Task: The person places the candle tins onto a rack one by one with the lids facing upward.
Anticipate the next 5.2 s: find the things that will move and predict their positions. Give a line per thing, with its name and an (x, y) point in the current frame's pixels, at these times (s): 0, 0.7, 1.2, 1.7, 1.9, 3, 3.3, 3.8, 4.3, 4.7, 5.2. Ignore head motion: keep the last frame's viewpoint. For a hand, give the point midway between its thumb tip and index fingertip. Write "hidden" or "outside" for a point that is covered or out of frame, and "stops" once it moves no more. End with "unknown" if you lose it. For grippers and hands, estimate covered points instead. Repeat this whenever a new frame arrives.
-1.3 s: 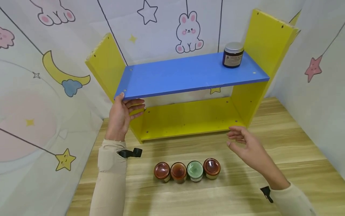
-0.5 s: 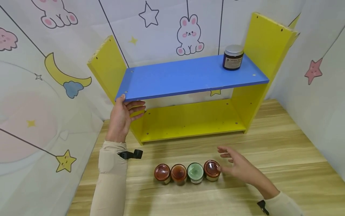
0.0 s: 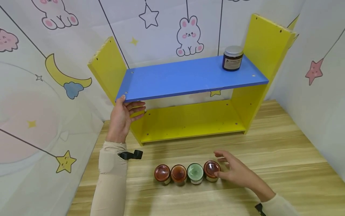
amber candle jar with silver lid: (212, 171) (212, 170) (212, 170) (212, 170) (212, 170) (214, 168) (214, 167) (215, 166) stops
right hand: (210, 161) (206, 167) (204, 168) (204, 169) (204, 169) (205, 168) (206, 167) (208, 164) (212, 162) stops

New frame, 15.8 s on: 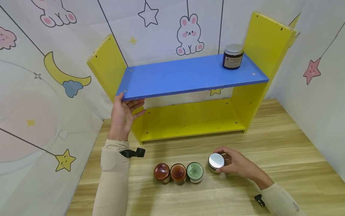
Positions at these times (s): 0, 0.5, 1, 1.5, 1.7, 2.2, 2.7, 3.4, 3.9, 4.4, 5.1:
amber candle jar with silver lid: (216, 163) (217, 162) (217, 158) (218, 152) (219, 149) (222, 142) (224, 133) (225, 121) (225, 112) (224, 103) (224, 91)
right hand: (211, 161) (211, 160) (212, 155) (213, 149) (213, 146) (217, 139) (220, 129) (221, 117) (222, 107) (220, 99) (220, 86)

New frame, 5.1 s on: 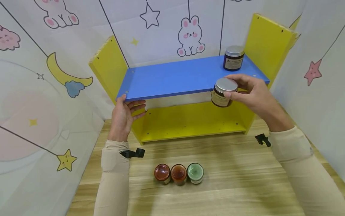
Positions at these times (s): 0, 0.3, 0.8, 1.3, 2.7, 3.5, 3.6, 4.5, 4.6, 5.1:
amber candle jar with silver lid: (224, 92) (223, 87) (221, 84) (219, 82) (215, 75) (212, 72) (212, 71) (211, 66) stops
right hand: (221, 87) (220, 82) (217, 79) (215, 75) (207, 70) (204, 66) (204, 66) (202, 60) stops

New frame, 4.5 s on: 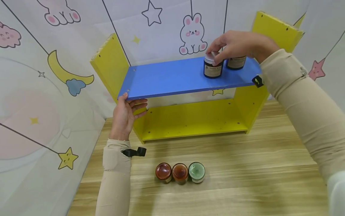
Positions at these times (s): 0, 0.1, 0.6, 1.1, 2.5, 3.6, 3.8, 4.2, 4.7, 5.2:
right hand: (204, 59) (205, 58) (204, 57) (204, 56) (210, 45) (202, 113) (199, 124) (196, 140) (195, 153) (193, 166)

